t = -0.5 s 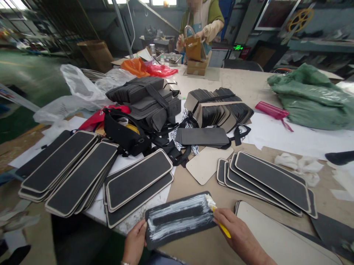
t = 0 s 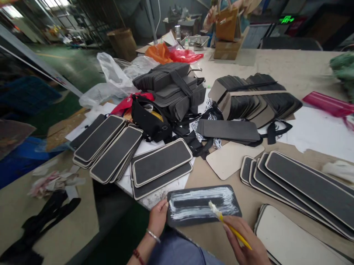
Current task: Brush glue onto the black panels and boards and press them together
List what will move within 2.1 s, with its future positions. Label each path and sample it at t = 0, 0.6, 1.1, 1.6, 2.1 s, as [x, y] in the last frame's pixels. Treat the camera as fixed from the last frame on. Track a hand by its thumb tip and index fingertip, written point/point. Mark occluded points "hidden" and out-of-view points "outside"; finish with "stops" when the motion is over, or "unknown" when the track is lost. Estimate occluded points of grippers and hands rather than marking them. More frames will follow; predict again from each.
yellow-handled glue brush: [228, 225] [229, 200] [236, 219] [215, 219] [256, 218]
black rounded panel: [204, 205] [205, 206] [207, 203] stops
left hand: [170, 201]/[172, 203] [173, 203]/[176, 201] [174, 200]/[176, 198] [175, 200]/[178, 199] [177, 200]/[179, 200]
right hand: [226, 230]/[220, 220] [230, 197]/[229, 197] [234, 216]/[232, 214] [216, 219]/[214, 217] [250, 218]/[250, 214]

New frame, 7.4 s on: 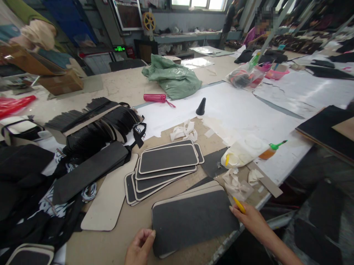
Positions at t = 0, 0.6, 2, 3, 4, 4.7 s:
yellow-handled glue brush: [239, 205] [234, 202] [233, 202] [233, 200] [233, 198] [244, 201]
black rounded panel: [194, 221] [196, 214] [195, 213] [195, 214] [194, 214] [204, 212]
beige rounded board: [192, 211] [192, 211] [192, 211] [192, 211] [192, 211] [204, 217]
left hand: [159, 228]/[155, 239] [159, 226]/[158, 235] [156, 225]/[156, 231] [156, 226]/[155, 227] [158, 227]/[154, 228] [178, 229]/[179, 214]
right hand: [230, 206]/[236, 214] [227, 203]/[230, 208] [227, 203]/[230, 207] [227, 202]/[232, 207] [227, 200]/[228, 199] [233, 204]/[236, 207]

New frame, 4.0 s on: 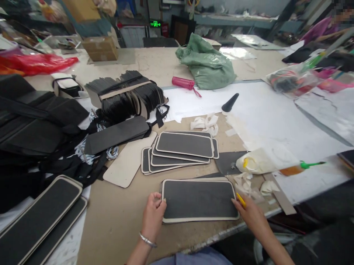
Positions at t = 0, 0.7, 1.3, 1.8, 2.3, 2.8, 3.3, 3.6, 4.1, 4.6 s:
yellow-handled glue brush: [241, 200] [254, 206] [239, 204] [155, 174] [139, 171] stops
black rounded panel: [200, 199] [217, 203] [182, 206] [93, 217] [67, 230] [67, 230] [66, 230] [66, 231] [70, 228] [70, 229]
beige rounded board: [200, 200] [214, 205] [182, 203] [109, 212] [89, 221] [88, 222] [87, 221] [85, 223] stops
left hand: [168, 197]/[163, 198] [193, 204]/[193, 193] [138, 196]/[138, 188] [72, 245]/[75, 237] [52, 262]/[60, 255] [50, 264]/[62, 255] [51, 263]/[62, 255] [53, 263]/[63, 255] [58, 259]/[64, 254] [59, 260]/[64, 256]
right hand: [235, 199]/[235, 200] [241, 204]/[243, 209] [226, 202]/[230, 205] [152, 178]/[153, 178] [137, 175]/[140, 174] [139, 176]/[142, 173] stops

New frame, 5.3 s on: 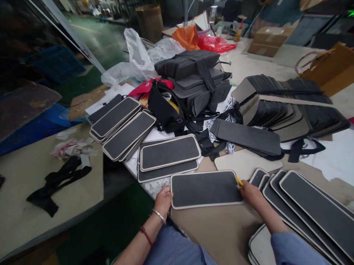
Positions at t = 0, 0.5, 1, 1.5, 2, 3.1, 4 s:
yellow-handled glue brush: [240, 182] [239, 182] [239, 183] [236, 181] [246, 178] [236, 171] [252, 175]
left hand: [173, 192]/[174, 189] [212, 208]/[214, 191] [192, 198]/[189, 180] [195, 196]/[200, 182] [211, 198]/[215, 183] [209, 196]/[214, 181] [194, 189]/[197, 175]
right hand: [238, 185]/[238, 186] [238, 186]/[237, 187] [239, 186]/[237, 188] [238, 186]/[236, 186] [246, 177]/[245, 181] [233, 176]/[229, 169] [240, 179]/[239, 176]

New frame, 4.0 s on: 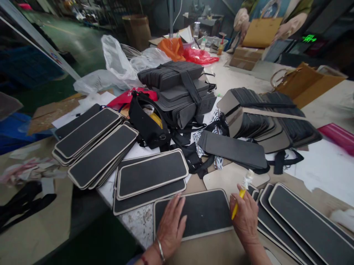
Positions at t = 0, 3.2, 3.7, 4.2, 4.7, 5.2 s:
black rounded panel: [192, 216] [239, 234] stops
beige rounded board: [192, 216] [243, 237] stops
left hand: [181, 218]/[183, 200] outside/[250, 260] outside [237, 236]/[236, 240] [213, 203]/[218, 193] [236, 247]/[244, 243]

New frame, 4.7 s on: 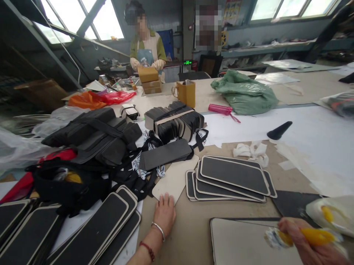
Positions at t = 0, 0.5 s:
left hand: [170, 208]/[172, 197] [191, 231]/[196, 221]

